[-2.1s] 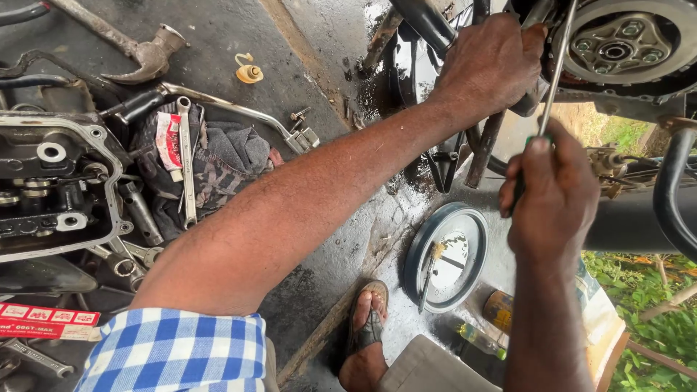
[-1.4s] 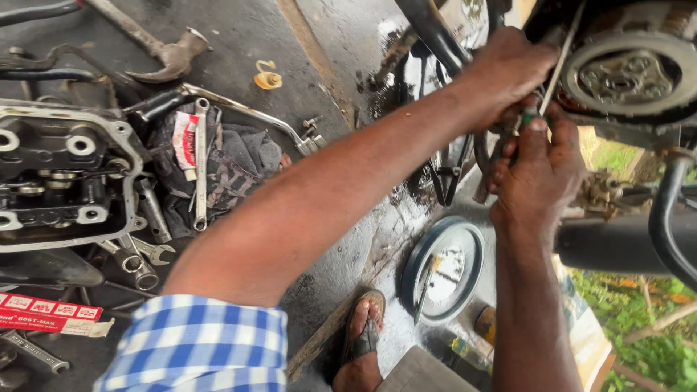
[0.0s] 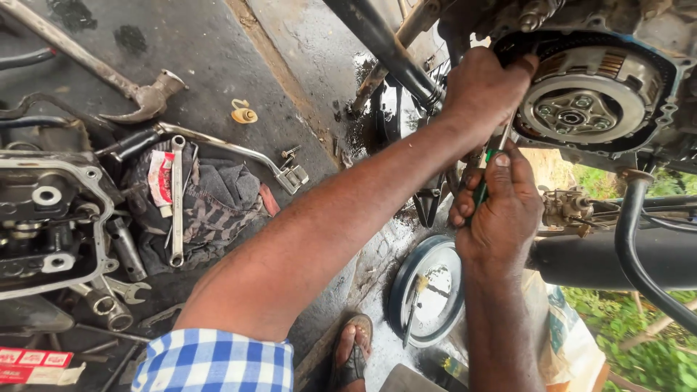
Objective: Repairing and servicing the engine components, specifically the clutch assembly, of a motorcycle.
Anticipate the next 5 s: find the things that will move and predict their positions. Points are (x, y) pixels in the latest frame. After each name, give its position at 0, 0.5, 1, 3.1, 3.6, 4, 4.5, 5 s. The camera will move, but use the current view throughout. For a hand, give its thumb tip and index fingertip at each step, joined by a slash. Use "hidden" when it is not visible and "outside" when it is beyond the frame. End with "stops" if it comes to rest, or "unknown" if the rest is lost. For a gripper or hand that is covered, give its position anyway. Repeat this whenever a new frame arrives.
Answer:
green-handled screwdriver: (503, 139) (517, 228) (463, 276) hidden hidden hidden (530, 154) (535, 158)
geared kick-starter shaft: hidden hidden hidden (414, 71) (330, 160) (328, 163) (401, 120) (450, 36)
left hand: (529, 65)/(517, 92) (540, 55)/(530, 72) (542, 50)/(537, 60) (404, 58)/(401, 119) (326, 175)/(334, 211) (332, 187)/(333, 207) (389, 149)/(382, 161) (425, 69)/(411, 62)
right hand: (499, 154)/(492, 136) (506, 261)/(501, 234) (469, 322)/(466, 294) unknown

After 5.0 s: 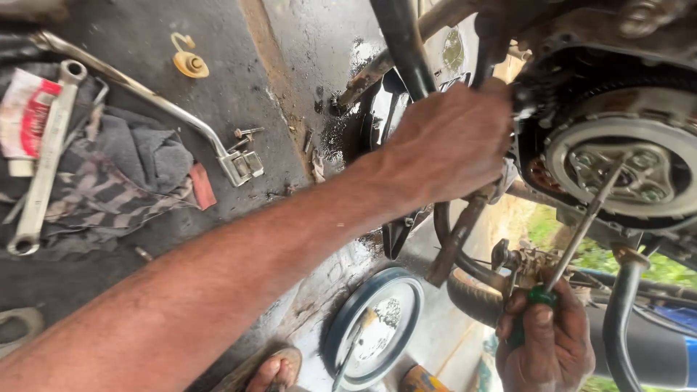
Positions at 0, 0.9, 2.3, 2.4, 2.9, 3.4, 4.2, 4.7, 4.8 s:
green-handled screwdriver: (563, 261) (571, 270) (552, 260) (556, 258) (555, 259) (590, 264) (589, 269) (584, 272) (588, 275)
geared kick-starter shaft: (525, 103) hidden hidden hidden (538, 98) (563, 108) (572, 110) (569, 106) (569, 113)
left hand: (484, 127)/(471, 114) (560, 117)/(549, 112) (582, 81)/(565, 77) (583, 79)/(568, 74) (548, 93)/(523, 140) (555, 146)/(541, 161) (560, 163)/(548, 171) (569, 147)/(543, 155) (557, 154)/(537, 160)
right hand: (542, 308)/(544, 279) (553, 308)/(549, 279) (534, 299)/(533, 270) (536, 300)/(535, 270) (538, 304)/(533, 271) (560, 304)/(557, 275) (564, 301)/(561, 275) (558, 302)/(558, 277) (558, 303)/(562, 277)

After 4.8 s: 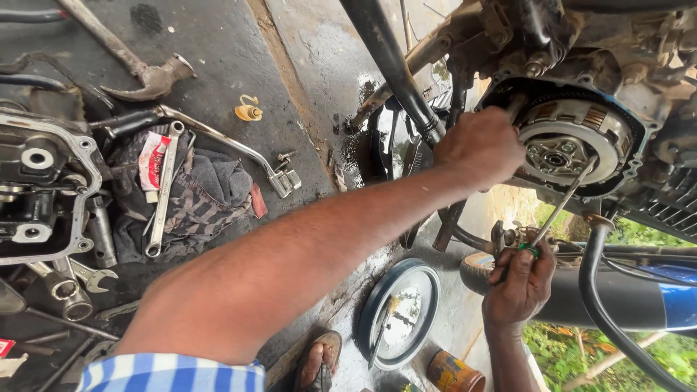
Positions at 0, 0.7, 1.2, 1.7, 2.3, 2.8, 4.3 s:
green-handled screwdriver: (547, 226) (547, 224) (544, 225) (542, 220) (540, 221) (538, 224) (483, 218)
left hand: (510, 141)/(497, 147) (512, 118)/(511, 148) (510, 124)/(509, 143) (511, 125)/(510, 147) (508, 120)/(512, 148) (505, 117)/(501, 147) (510, 136)/(496, 147)
right hand: (528, 250)/(529, 232) (530, 249)/(529, 230) (527, 246)/(527, 229) (526, 244)/(524, 227) (524, 246)/(524, 227) (522, 245)/(526, 226) (485, 234)/(488, 217)

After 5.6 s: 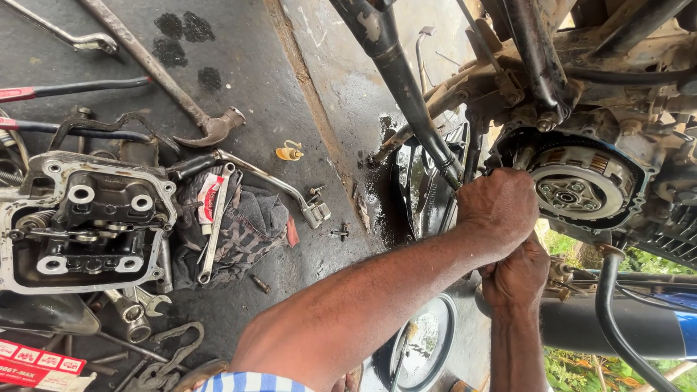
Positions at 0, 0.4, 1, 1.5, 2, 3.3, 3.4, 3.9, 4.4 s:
green-handled screwdriver: hidden hidden (504, 222) (507, 211) (508, 223) (520, 234) (515, 235) hidden hidden
left hand: (523, 189)/(510, 203) (523, 188)/(510, 199) (517, 169)/(507, 205) (514, 177)/(509, 196) (534, 180)/(528, 199) (527, 188)/(523, 188) (521, 193)/(517, 188) (532, 184)/(520, 195) (529, 182)/(519, 188)
right hand: (509, 224)/(498, 222) (508, 226)/(498, 218) (504, 224)/(500, 206) (507, 226)/(499, 206) (506, 226)/(499, 207) (520, 243)/(514, 226) (512, 245)/(511, 228) (519, 217)/(512, 206) (512, 214)/(504, 207)

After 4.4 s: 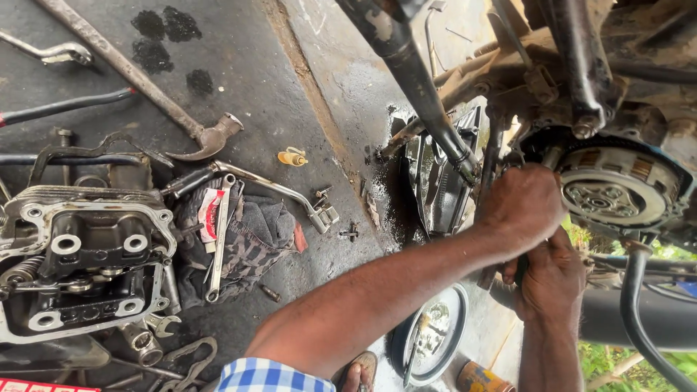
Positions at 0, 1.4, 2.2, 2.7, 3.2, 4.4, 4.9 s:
geared kick-starter shaft: (550, 159) hidden (555, 179) (539, 175) stops
chrome kick-start lever with rubber grip: (256, 180) (256, 180) (263, 212) (347, 321) outside outside (657, 272)
left hand: (553, 192)/(542, 197) (525, 231)/(510, 240) (556, 196)/(539, 220) (601, 205)/(578, 171) (470, 352)/(484, 357) (524, 224)/(515, 198) (517, 195)/(526, 196)
right hand: (533, 229)/(524, 220) (286, 326)/(304, 311) (301, 247)/(316, 243) (331, 352)/(331, 369) outside outside/(660, 271) (632, 254)/(611, 221)

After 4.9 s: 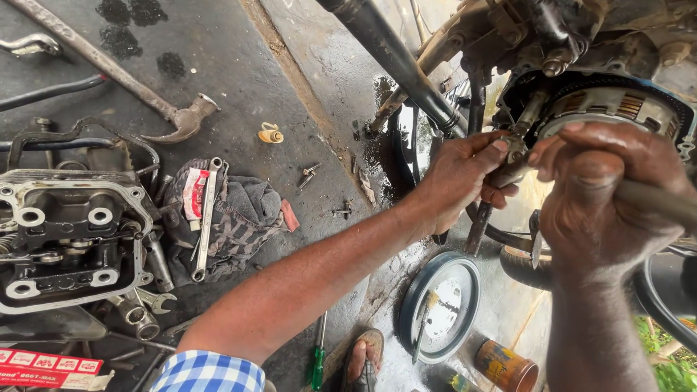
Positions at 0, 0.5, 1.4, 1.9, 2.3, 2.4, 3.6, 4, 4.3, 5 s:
geared kick-starter shaft: (527, 117) (524, 106) (518, 88) (518, 87) (529, 91) (526, 91) (537, 92) (538, 96) (537, 100) (528, 105)
chrome kick-start lever with rubber grip: (632, 193) (573, 100) (584, 116) (587, 113) (588, 130) (578, 125) (599, 151) (574, 170) (567, 156) (596, 217)
left hand: (501, 142)/(514, 144) (492, 119)/(517, 124) (511, 130)/(501, 132) (504, 144)/(500, 134) (538, 99)/(548, 123) (532, 97)/(545, 127) (537, 102)/(534, 137) (540, 109)/(538, 128) (540, 111)/(537, 125) (530, 121)/(537, 128)
right hand: (593, 169)/(575, 142) (515, 93)/(522, 81) (665, 118)/(642, 139) (662, 126)/(637, 137) (669, 117)/(660, 145) (665, 117)/(655, 144) (696, 167)/(664, 168) (531, 151)/(532, 144) (637, 176)/(624, 121) (666, 238)/(627, 218)

